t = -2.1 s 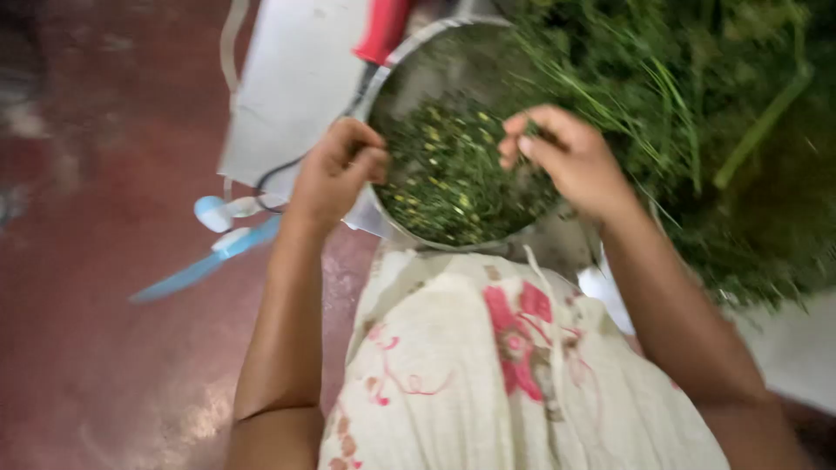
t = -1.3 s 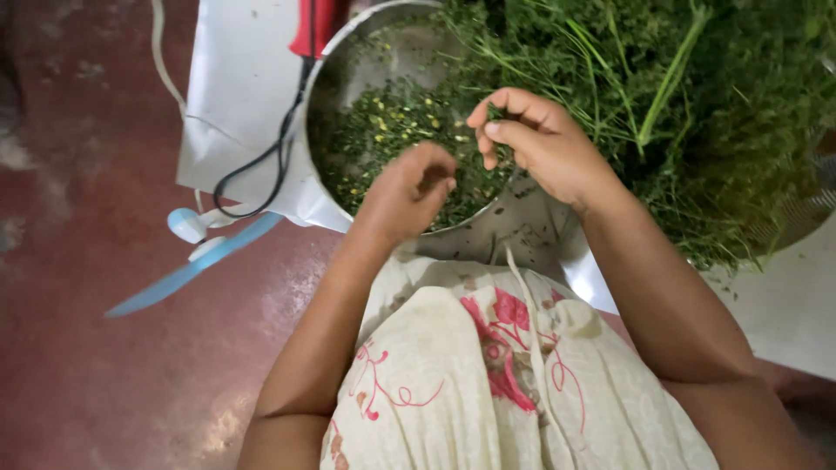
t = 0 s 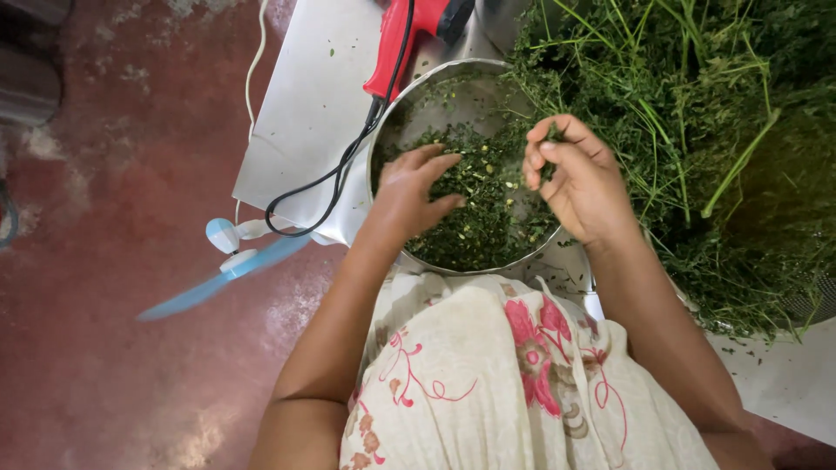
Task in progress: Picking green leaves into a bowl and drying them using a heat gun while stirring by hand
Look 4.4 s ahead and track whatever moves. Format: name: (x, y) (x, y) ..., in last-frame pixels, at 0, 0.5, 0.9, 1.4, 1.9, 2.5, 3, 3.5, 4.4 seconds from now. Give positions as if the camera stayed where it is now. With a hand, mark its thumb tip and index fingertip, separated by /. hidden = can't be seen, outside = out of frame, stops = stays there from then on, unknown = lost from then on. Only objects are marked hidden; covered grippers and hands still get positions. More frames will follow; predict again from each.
small leafy sprig: (550, 146) (523, 178) (501, 190) (465, 186) (476, 193) (478, 193) (502, 180) (493, 189) (490, 177)
left hand: (460, 202)/(460, 157) (475, 191)/(476, 183) (456, 193)/(460, 187) (454, 186)/(461, 176) (477, 198)/(477, 188) (474, 195)/(472, 186) (424, 173)/(425, 163) (496, 199)/(496, 174) (478, 185)/(474, 179)
right hand: (544, 148)/(531, 134) (529, 159)/(521, 148) (517, 166)/(506, 157) (478, 191)/(468, 181) (484, 193)/(478, 195) (489, 191)/(485, 195) (515, 183)/(509, 183) (495, 186)/(492, 185) (513, 177)/(510, 180)

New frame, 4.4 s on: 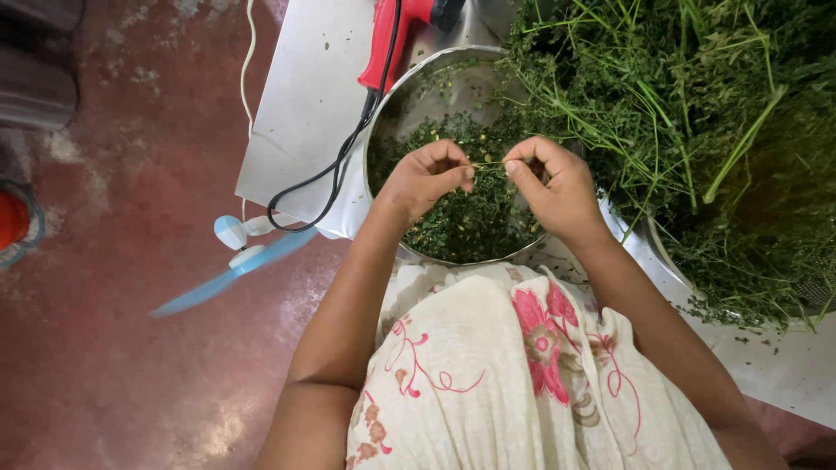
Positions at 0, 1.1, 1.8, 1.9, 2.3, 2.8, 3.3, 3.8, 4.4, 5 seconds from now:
small leafy sprig: (487, 164) (502, 170) (491, 185) (490, 184) (493, 188) (502, 174) (493, 187) (471, 197) hidden hidden
left hand: (476, 173)/(472, 167) (445, 182)/(448, 150) (451, 169)/(453, 164) (446, 169)/(451, 163) (487, 192)/(488, 180) (444, 180)/(442, 170) (485, 188)/(484, 184) (447, 201)/(445, 205) (463, 266)/(469, 257) (437, 185)/(433, 159)
right hand: (510, 163)/(507, 166) (511, 168)/(507, 164) (502, 191)/(495, 180) (500, 191)/(496, 186) (500, 190)/(497, 189) (525, 186)/(522, 183) (506, 188)/(502, 183) (495, 200)/(494, 194) (511, 211)/(502, 192) (520, 235)/(510, 228)

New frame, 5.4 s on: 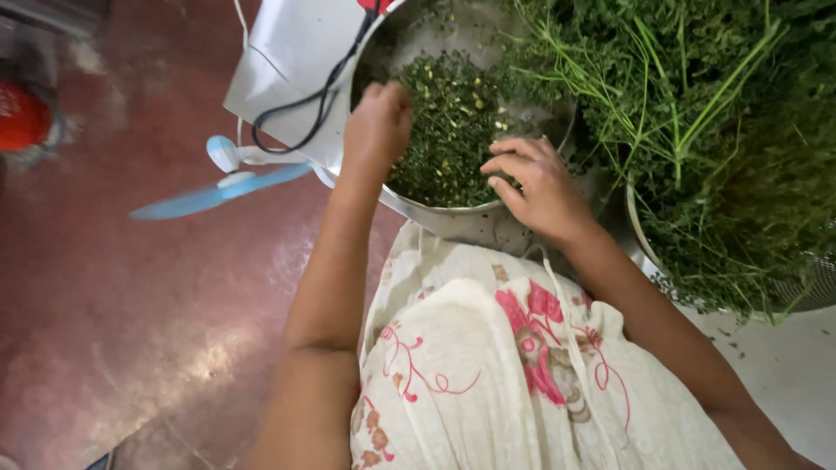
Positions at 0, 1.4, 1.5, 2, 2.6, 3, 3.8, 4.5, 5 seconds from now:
thin green stem: hidden (421, 109) (432, 119) (412, 117) (400, 111) (396, 104) hidden hidden hidden
thin green stem: hidden hidden hidden hidden hidden hidden hidden (449, 129) (465, 119)
left hand: (406, 107)/(405, 106) (415, 112)/(415, 104) (427, 119)/(426, 110) (393, 82)/(395, 80) (360, 63)/(366, 69) (380, 83)/(378, 86) (433, 122)/(435, 112) (449, 138)/(448, 131) (438, 134)/(438, 131)
right hand: (495, 179)/(486, 171) (459, 149)/(451, 139) (442, 141)/(432, 124) (428, 148)/(430, 152) (436, 152)/(433, 155) (481, 144)/(482, 113) (493, 140)/(486, 133) (443, 136)/(445, 126) (482, 110)/(478, 120)

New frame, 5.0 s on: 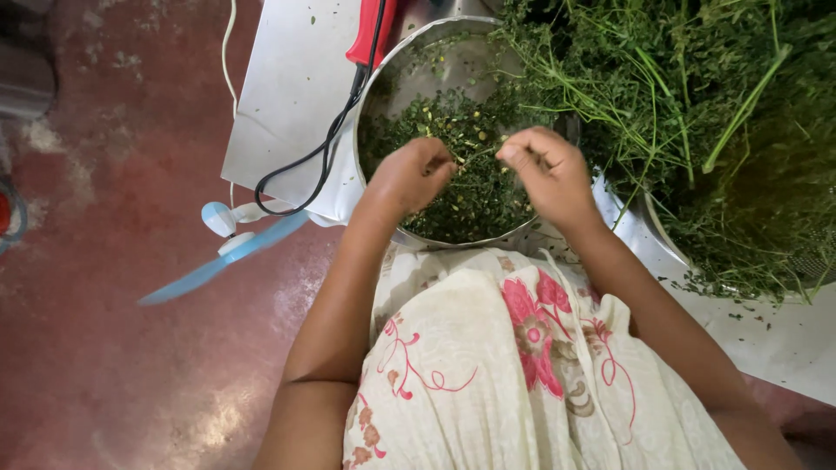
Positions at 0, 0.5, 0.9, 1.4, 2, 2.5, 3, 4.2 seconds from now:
thin green stem: (481, 154) (493, 140) (496, 145) (487, 167) hidden hidden hidden hidden
left hand: (452, 170)/(450, 166) (442, 172)/(445, 176) (449, 171)/(449, 166) (478, 182)/(481, 177) (378, 171)/(388, 168) (423, 177)/(413, 176) (438, 191)/(424, 186) (472, 166)/(466, 159)
right hand: (503, 147)/(499, 156) (511, 143)/(504, 151) (515, 141)/(507, 147) (493, 161)/(490, 158) (573, 255)/(568, 254) (577, 238)/(567, 218) (485, 184)/(478, 176) (486, 195)/(489, 206)

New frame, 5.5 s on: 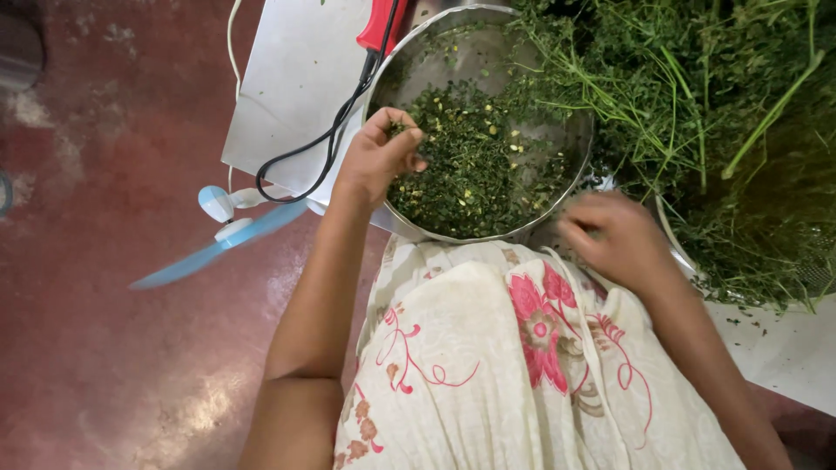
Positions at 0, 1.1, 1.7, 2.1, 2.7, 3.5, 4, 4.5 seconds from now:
small leafy sprig: (398, 129) (514, 165) (528, 162) (519, 168) (533, 166) hidden hidden hidden
left hand: (421, 132)/(415, 124) (515, 178)/(510, 148) (529, 168)/(527, 157) (507, 175)/(504, 165) (487, 177)/(485, 165) (445, 142)/(450, 115) (445, 168)/(470, 150) (422, 114)/(443, 81)
right hand: (558, 227)/(570, 235) (526, 161)/(514, 161) (531, 162)/(536, 153) (529, 162)/(535, 157) (593, 158)/(600, 155) (654, 224)/(663, 223) (599, 250)/(597, 224) (567, 208)/(559, 197)

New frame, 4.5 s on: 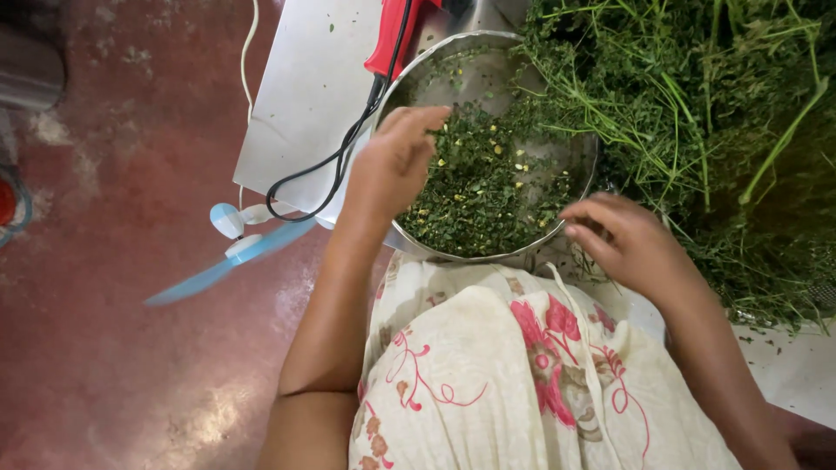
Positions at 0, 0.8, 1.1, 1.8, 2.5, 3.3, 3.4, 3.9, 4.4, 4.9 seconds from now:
pile of picked green leaves: (468, 189) (468, 175) (485, 174) (475, 181) (476, 182) (470, 182) (467, 184) (472, 173) (489, 194) (464, 169)
left hand: (426, 143)/(445, 112) (441, 144)/(453, 123) (461, 148)/(475, 121) (459, 196)/(455, 123) (442, 165)/(443, 131) (450, 169)/(433, 130) (455, 217)/(440, 156) (461, 153)/(466, 127) (469, 215)/(487, 181) (456, 135)/(458, 98)
right hand: (568, 232)/(560, 221) (502, 173)/(499, 165) (522, 170)/(517, 165) (495, 197)/(487, 125) (516, 163)/(514, 132) (499, 186)/(495, 149) (496, 200)/(496, 151) (484, 226)/(473, 182) (511, 186)/(505, 168) (480, 229)/(458, 176)

